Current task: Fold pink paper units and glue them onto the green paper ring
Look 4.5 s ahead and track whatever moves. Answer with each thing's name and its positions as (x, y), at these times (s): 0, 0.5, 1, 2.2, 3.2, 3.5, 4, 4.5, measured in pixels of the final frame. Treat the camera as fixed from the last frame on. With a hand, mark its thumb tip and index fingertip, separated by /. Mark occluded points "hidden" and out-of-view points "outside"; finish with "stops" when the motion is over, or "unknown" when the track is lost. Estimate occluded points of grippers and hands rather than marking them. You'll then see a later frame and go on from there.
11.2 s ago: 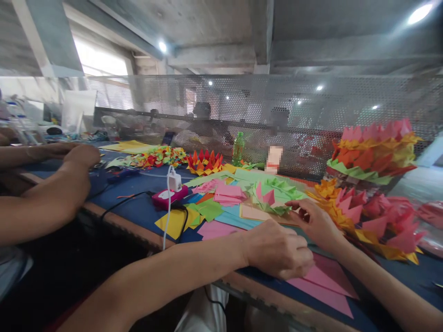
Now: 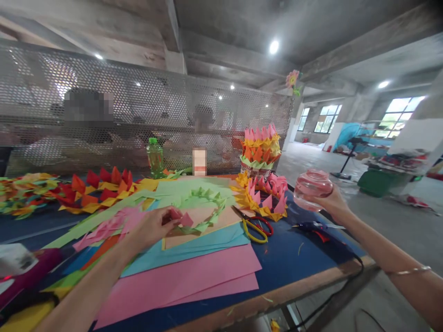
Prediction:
pink translucent water jug: (312, 191) (305, 192) (299, 193) stops
small pink folding paper: hidden hidden hidden hidden (139, 210) (179, 229) (204, 248) (204, 251)
left hand: (184, 220)/(181, 222) (185, 220)/(180, 223) (183, 219)/(180, 223) (161, 205)/(160, 200) (151, 205)/(148, 201) (182, 223)/(182, 229) (195, 258)/(197, 264) (197, 254)/(192, 262)

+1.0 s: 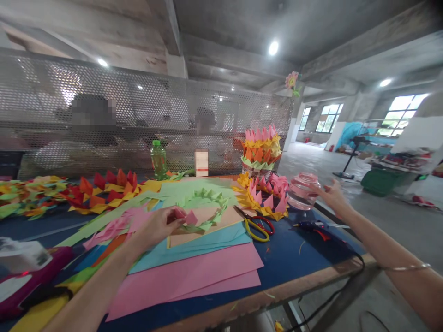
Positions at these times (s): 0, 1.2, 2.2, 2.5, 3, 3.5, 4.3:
small pink folding paper: hidden hidden (144, 210) (183, 228) (207, 246) (207, 249) (207, 252)
left hand: (187, 219)/(183, 222) (165, 205)/(164, 201) (155, 205)/(153, 201) (185, 222)/(186, 228) (199, 255)/(201, 262) (201, 251)/(196, 259) (188, 255)/(187, 261)
right hand: (315, 182)/(316, 179) (213, 222)/(205, 223) (212, 225)/(206, 226) (217, 228)/(213, 211) (220, 249)/(219, 257) (215, 247)/(224, 254) (215, 246)/(226, 250)

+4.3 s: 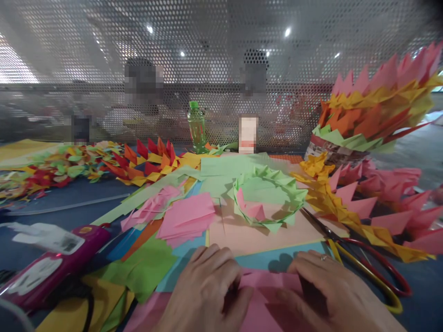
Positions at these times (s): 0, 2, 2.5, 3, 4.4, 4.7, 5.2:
small pink folding paper: (267, 287) (266, 290) (265, 293) (266, 287) (270, 293) (260, 292) (267, 319)
right hand: (279, 281)/(299, 293) (290, 287)/(277, 258) (302, 290)/(280, 259) (313, 292)/(282, 264) (291, 266)/(274, 263) (284, 296)/(264, 278) (304, 293)/(282, 314)

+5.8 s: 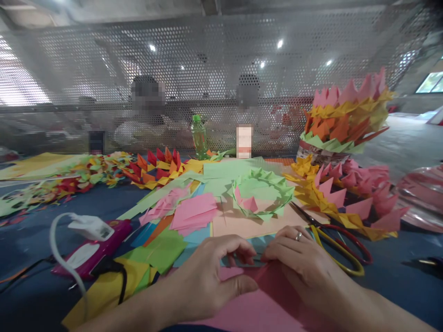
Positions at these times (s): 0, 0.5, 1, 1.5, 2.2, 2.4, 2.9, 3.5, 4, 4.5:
small pink folding paper: (252, 273) (254, 272) (257, 256) (257, 257) (256, 251) (256, 250) (255, 249) (256, 245) stops
left hand: (255, 284)/(255, 265) (248, 271)/(256, 262) (237, 268)/(253, 247) (241, 265)/(247, 282) (245, 267)/(253, 276) (245, 267)/(250, 276) (246, 265)/(249, 274) (246, 269)/(248, 270) (249, 272)/(250, 268) (247, 268)/(256, 266)
right hand: (281, 254)/(266, 266) (284, 258)/(267, 268) (274, 288)/(270, 283) (280, 272)/(265, 276) (262, 267)/(269, 277) (262, 265)/(269, 273) (262, 264)/(267, 270) (264, 265)/(266, 270) (265, 263)/(264, 264) (271, 264)/(266, 262)

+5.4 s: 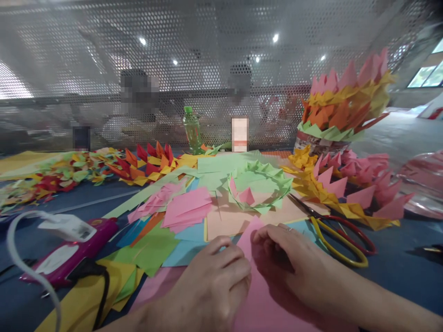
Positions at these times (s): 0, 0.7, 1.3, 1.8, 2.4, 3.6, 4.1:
small pink folding paper: (251, 243) (249, 244) (248, 251) (253, 259) (255, 264) (257, 261) (255, 257)
left hand: (239, 285)/(254, 293) (230, 277)/(244, 296) (239, 256)/(240, 268) (244, 281)/(248, 293) (249, 279)/(250, 291) (239, 275)/(244, 282) (241, 277)/(244, 282)
right hand: (266, 254)/(262, 258) (281, 264)/(266, 263) (277, 264)/(266, 265) (277, 292)/(269, 304) (270, 291)/(274, 318) (279, 310)/outside (278, 305)/outside

